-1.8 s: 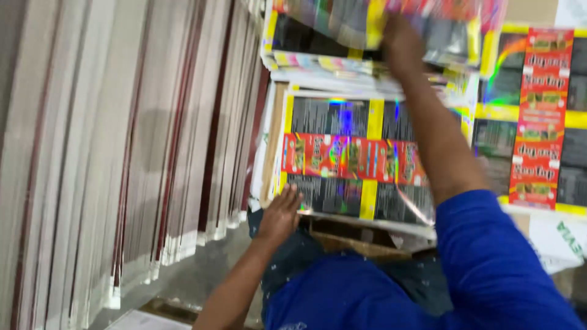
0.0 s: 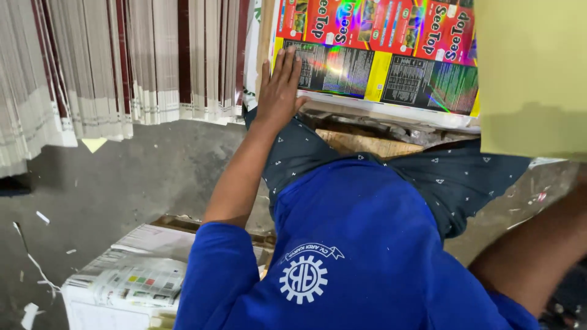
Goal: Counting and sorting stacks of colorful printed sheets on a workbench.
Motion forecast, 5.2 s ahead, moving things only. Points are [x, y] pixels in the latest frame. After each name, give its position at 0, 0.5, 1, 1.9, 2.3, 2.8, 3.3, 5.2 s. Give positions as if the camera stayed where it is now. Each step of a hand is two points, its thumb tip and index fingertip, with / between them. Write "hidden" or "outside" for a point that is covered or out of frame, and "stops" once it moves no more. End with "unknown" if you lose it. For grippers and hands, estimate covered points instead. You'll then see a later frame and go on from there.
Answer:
bundle of colorful printed sheets: [381, 32] [381, 32] [381, 32] [381, 32] [390, 36] [524, 33] [392, 42] [377, 48]
left hand: [306, 100]/[297, 58] [321, 124]/[317, 90] [288, 161]/[269, 147] [317, 101]/[320, 96] [323, 99]/[330, 82] [304, 111]/[294, 73] [297, 100]/[299, 95] unknown

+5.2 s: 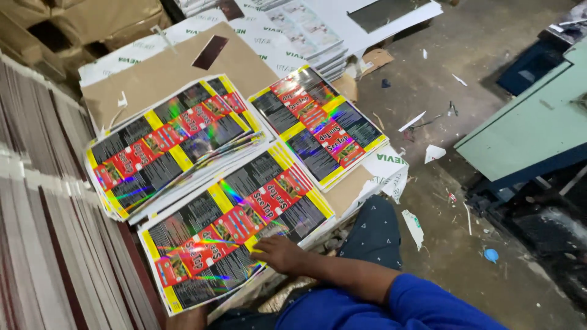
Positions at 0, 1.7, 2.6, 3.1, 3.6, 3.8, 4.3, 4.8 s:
bundle of colorful printed sheets: [238, 227] [233, 247] [287, 170] [235, 227] [229, 224] [241, 167] [222, 219] [223, 226]
right hand: [270, 271]/[253, 259] [266, 285]/[251, 274] [286, 202]/[284, 195] [260, 259]/[238, 257] [256, 255]/[237, 250] [281, 221]/[282, 215] [262, 243]/[240, 237] [258, 251]/[234, 248]

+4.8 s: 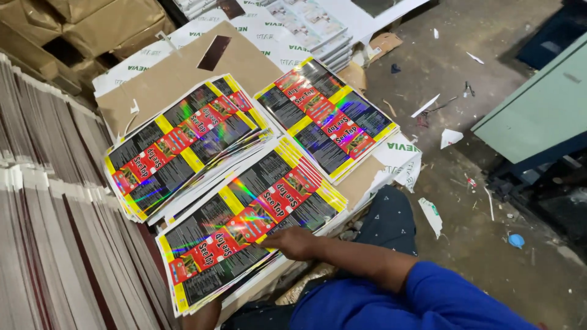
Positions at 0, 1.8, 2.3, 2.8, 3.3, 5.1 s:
bundle of colorful printed sheets: [248, 225] hidden [151, 141] [164, 158] hidden hidden
left hand: outside/[218, 315] [228, 303]/[211, 287] [229, 308]/[210, 291] [227, 307]/[208, 288] [212, 311]/[212, 307] [229, 312]/[204, 297]

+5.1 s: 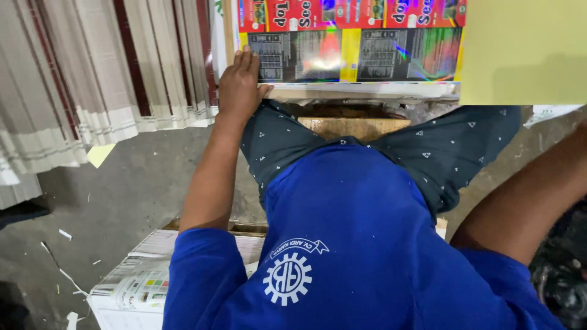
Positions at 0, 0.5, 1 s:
left hand: [270, 89]/[255, 53] [269, 86]/[268, 70] [260, 83]/[262, 72]

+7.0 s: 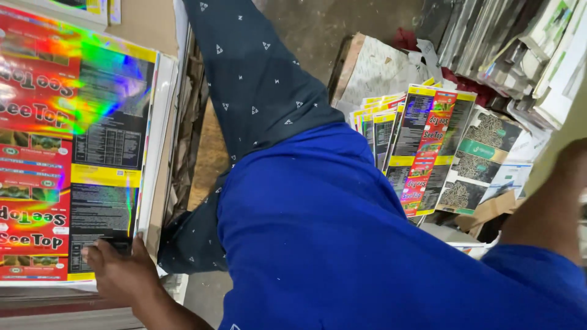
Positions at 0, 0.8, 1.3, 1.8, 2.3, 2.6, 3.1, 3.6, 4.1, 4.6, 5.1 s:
colorful printed sheet: [564, 138] [418, 164] hidden hidden hidden hidden hidden hidden hidden hidden hidden
bundle of colorful printed sheets: [41, 165] [41, 165] outside outside outside outside outside outside outside outside outside
left hand: [142, 239]/[107, 246] [89, 226]/[52, 228] outside outside outside outside outside outside outside outside outside
right hand: [585, 140]/[583, 139] [378, 176]/[398, 162] [193, 83]/[192, 62] outside outside outside outside outside outside outside outside

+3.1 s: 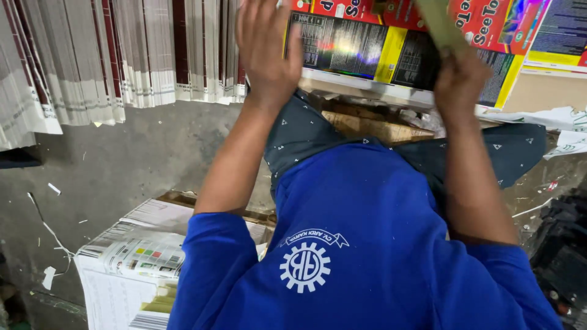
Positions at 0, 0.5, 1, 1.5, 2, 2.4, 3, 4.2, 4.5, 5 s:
bundle of colorful printed sheets: [442, 23] [543, 39] [467, 29] [415, 29] [533, 42] [431, 28] [397, 35] [507, 105] [345, 57] [344, 78]
left hand: [294, 25]/[286, 1] [311, 77]/[307, 40] [310, 58]/[308, 56] [329, 42]/[338, 32] [314, 80]/[305, 35] [305, 72]/[304, 52] [303, 50]/[308, 42] [299, 72]/[297, 58] [305, 79]/[307, 77] [302, 142]/[302, 128]
right hand: [451, 55]/[449, 42] [540, 47]/[545, 35] [467, 56]/[462, 48] [399, 79]/[395, 53] [536, 43]/[554, 33] [441, 70]/[431, 50] [408, 79]/[394, 55] [455, 48]/[455, 51] [380, 107]/[367, 96] [361, 118]/[354, 108]

